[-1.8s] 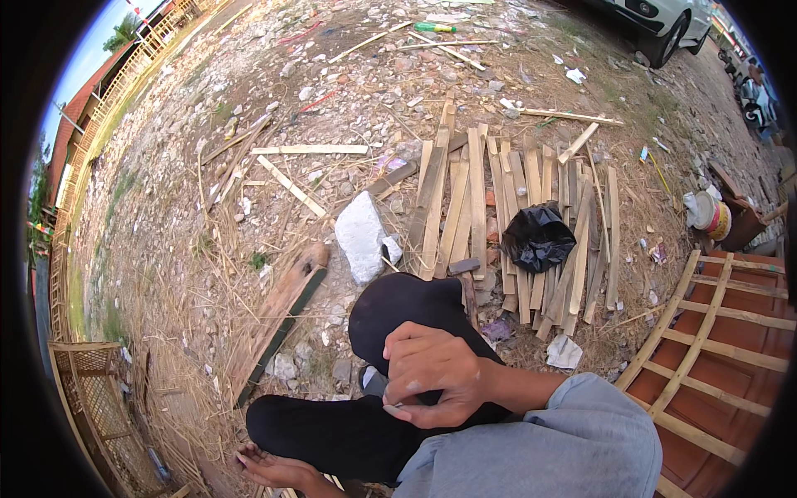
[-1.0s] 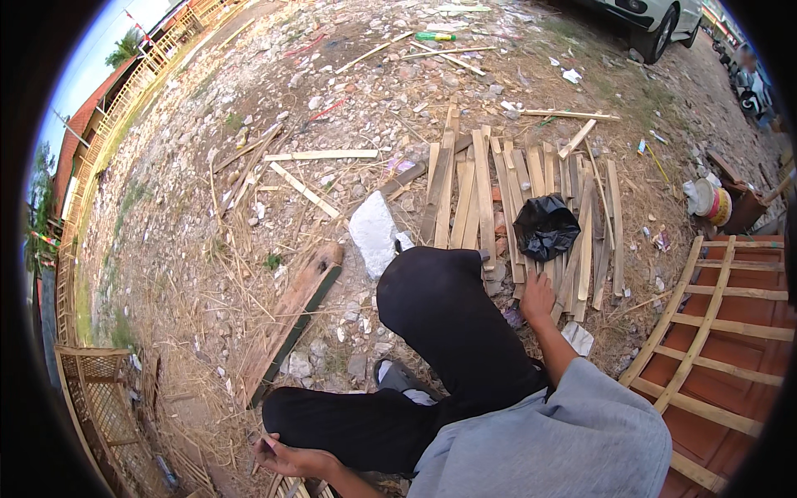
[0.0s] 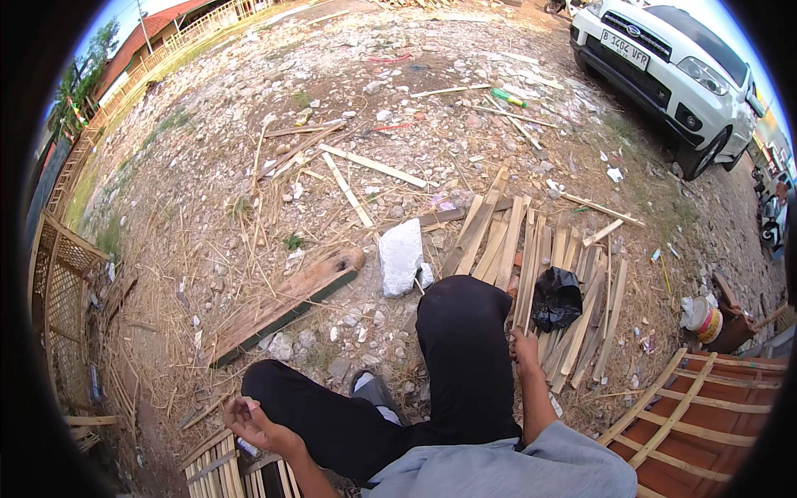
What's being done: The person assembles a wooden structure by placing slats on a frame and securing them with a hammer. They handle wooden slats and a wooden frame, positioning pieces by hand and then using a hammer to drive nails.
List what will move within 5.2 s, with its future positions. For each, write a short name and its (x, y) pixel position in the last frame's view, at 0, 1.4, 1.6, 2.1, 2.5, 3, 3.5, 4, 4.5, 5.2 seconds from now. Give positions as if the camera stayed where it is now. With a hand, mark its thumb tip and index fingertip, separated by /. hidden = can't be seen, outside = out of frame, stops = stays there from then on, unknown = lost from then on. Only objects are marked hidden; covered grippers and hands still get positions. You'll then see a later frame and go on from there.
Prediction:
wooden slat with a tapered end: (527, 271) (250, 280) (248, 276) (244, 285) (248, 286) (244, 294) (248, 297) (250, 294) (249, 301) (254, 307)
long light wooden slat: hidden hidden hidden hidden (487, 181) (298, 229) (305, 203) (319, 203) (316, 210) (323, 215)
left hand: (249, 405)/(233, 398) (181, 254)/(200, 246) (194, 249)/(219, 236) (194, 249)/(223, 238) (200, 244)/(228, 234) (183, 263)/(224, 240) (191, 260)/(231, 240) (208, 249)/(224, 238) (194, 253)/(211, 255) (179, 267)/(201, 263)
right hand: (512, 333)/(512, 331) (497, 291)/(504, 282) (508, 293)/(515, 283) (522, 276)/(523, 267) (495, 237)/(496, 230) (412, 212)/(393, 185) (428, 167)/(411, 142) (433, 164)/(415, 138) (427, 172)/(408, 150) (426, 177)/(411, 155)

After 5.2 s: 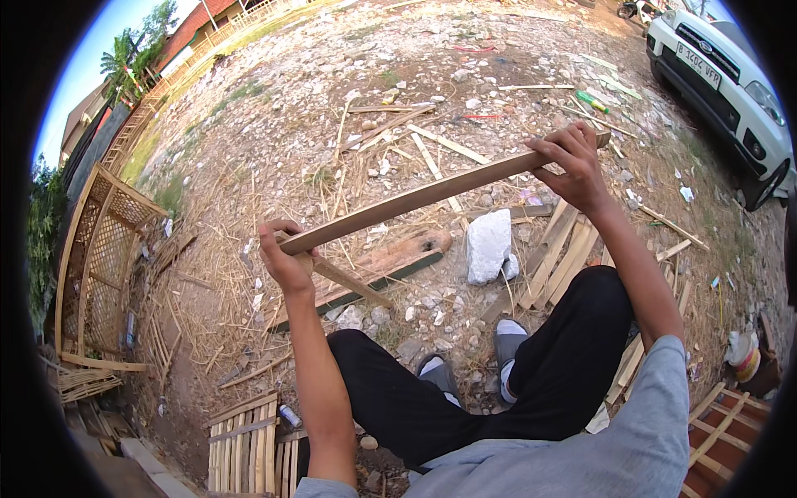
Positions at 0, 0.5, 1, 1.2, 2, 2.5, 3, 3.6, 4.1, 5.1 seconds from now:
left hand: (262, 227)/(288, 226) (274, 229)/(278, 210) (266, 228)/(281, 224) (267, 230)/(285, 229) (273, 229)/(286, 232) (271, 229)/(287, 231) (271, 228)/(287, 235) (266, 231)/(283, 234) (273, 224)/(292, 229) (244, 236)/(261, 241)
right hand: (536, 168)/(529, 144) (540, 168)/(532, 141) (538, 169)/(526, 137) (539, 169)/(529, 138) (546, 167)/(535, 134) (547, 167)/(537, 133) (549, 166)/(538, 133) stops

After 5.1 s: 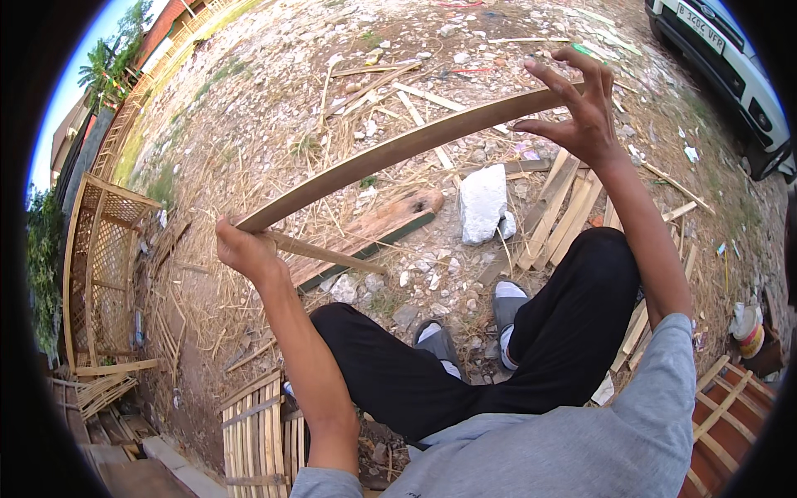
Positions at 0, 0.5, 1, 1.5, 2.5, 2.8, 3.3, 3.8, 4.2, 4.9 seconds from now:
long light wooden slat: (413, 142) (414, 162) (398, 166) (393, 165) (409, 156) (410, 156) (411, 159) stops
right hand: (526, 119)/(531, 70) (595, 78)/(575, 97) (569, 83)/(561, 110) (580, 78)/(569, 96) (600, 73)/(584, 77) (600, 74)/(588, 65) (601, 74)/(585, 73) (597, 74)/(582, 84) (593, 77)/(579, 83) (589, 79)/(574, 79)

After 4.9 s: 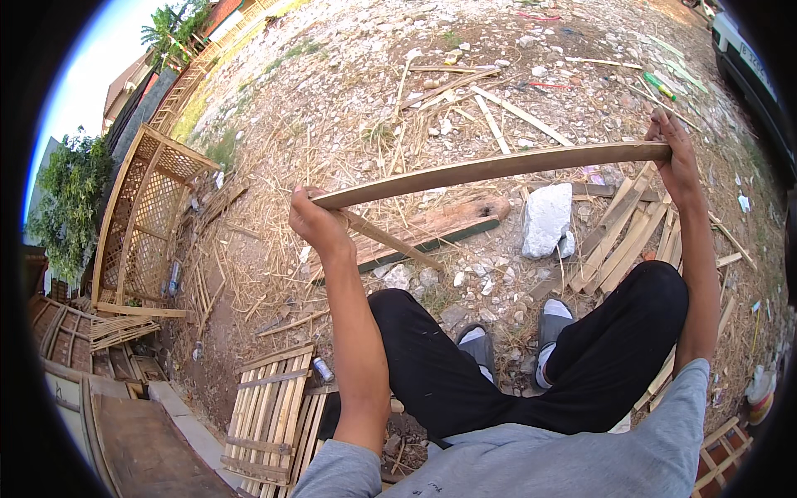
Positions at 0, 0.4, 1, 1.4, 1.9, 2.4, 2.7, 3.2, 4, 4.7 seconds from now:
wooden slat with a tapered end: (386, 239) (386, 238) (386, 239) (388, 239) (384, 241) (384, 241) (391, 236) (401, 239) (398, 233) (452, 211)
long light wooden slat: (494, 167) (494, 167) (494, 166) (498, 167) (492, 167) (491, 168) (501, 161) (445, 227) (441, 221) (453, 196)
left hand: (297, 189)/(315, 193) (299, 188)/(315, 193) (297, 190)/(314, 194) (300, 188)/(319, 193) (295, 191)/(314, 194) (293, 193)/(307, 195) (294, 186)/(312, 189) (306, 179)/(326, 187) (352, 160)/(356, 161) (412, 170)/(409, 145)
right hand: (662, 115)/(649, 112) (662, 116)/(650, 115) (663, 115)/(650, 107) (668, 116)/(651, 104) (665, 113)/(648, 98) (673, 113)/(640, 102) (679, 111)/(646, 103) (679, 113)/(650, 108) (577, 174)/(569, 159) (474, 212)/(475, 204)

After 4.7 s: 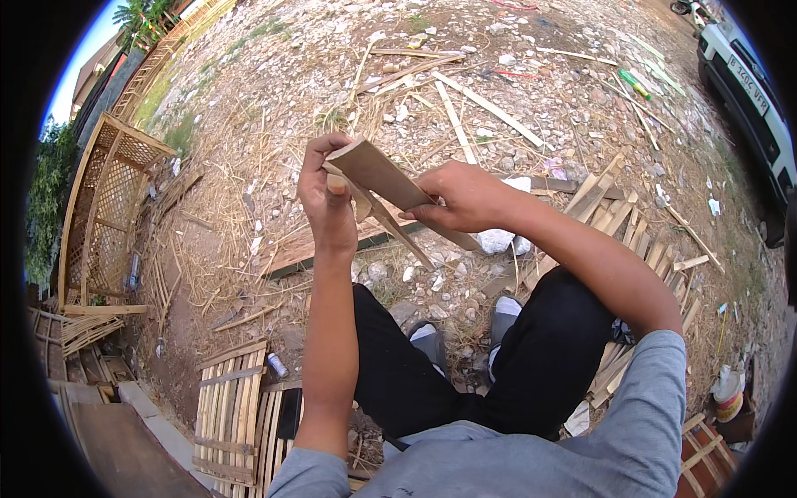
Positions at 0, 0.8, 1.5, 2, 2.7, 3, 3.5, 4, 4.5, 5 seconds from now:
wooden slat with a tapered end: (386, 220) (403, 212) (400, 218) (391, 219) (395, 220) (389, 220) (383, 192) (360, 199) (378, 213) (376, 216)
long light wooden slat: (401, 190) (501, 79) (495, 145) stops
long brown wooden slat: hidden hidden hidden (604, 233) (600, 243) (596, 238) (609, 227) (519, 88) (506, 149) (504, 136)
left hand: (337, 177)/(344, 143) (414, 147)/(383, 121) (391, 162)/(355, 130) (347, 147)/(345, 143) (331, 149)/(327, 142) (327, 154)/(323, 149) (335, 125)/(362, 123) (284, 136)/(354, 122) (352, 133)/(381, 132) (357, 125)/(375, 147)
right hand: (417, 214)/(420, 205) (519, 109)/(522, 74) (562, 196)/(568, 177) (568, 274)/(577, 273) (563, 273)/(586, 274) (564, 273)/(571, 275) (589, 233)/(583, 237) (612, 191)/(617, 187) (644, 167)/(649, 164) (653, 122)/(665, 130)

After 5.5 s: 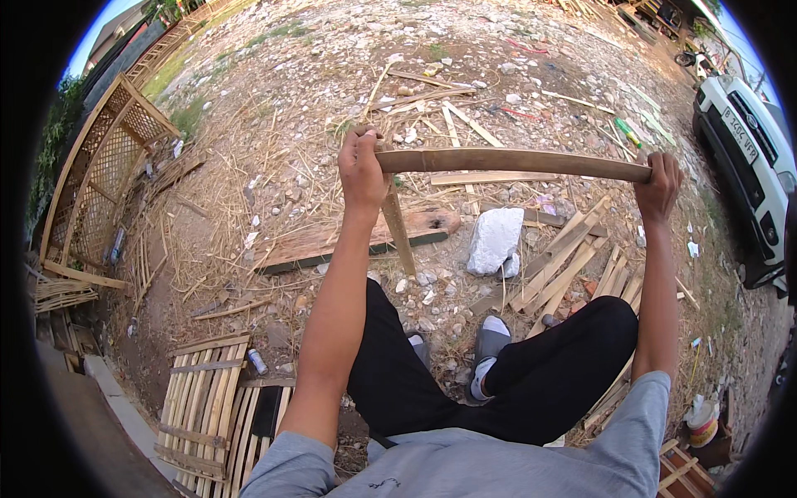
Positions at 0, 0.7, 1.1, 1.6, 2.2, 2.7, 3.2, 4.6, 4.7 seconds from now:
long brown wooden slat: (513, 159) (494, 141) (501, 142) (499, 145) (502, 148) (509, 153) (507, 155) stops
left hand: (367, 129)/(380, 139) (332, 123)/(339, 139) (335, 120)/(344, 138) (331, 125)/(342, 142) (325, 135)/(329, 121) (324, 139)/(337, 122) (331, 146)/(340, 120) (356, 143)/(346, 116) (353, 143)/(348, 119)
right hand: (642, 159)/(649, 159) (602, 155)/(635, 133) (605, 157)/(634, 150) (612, 155)/(638, 146) (621, 157)/(644, 149) (624, 160)/(646, 151) (626, 159)/(647, 151) (632, 162)/(652, 161) (631, 161)/(650, 159)

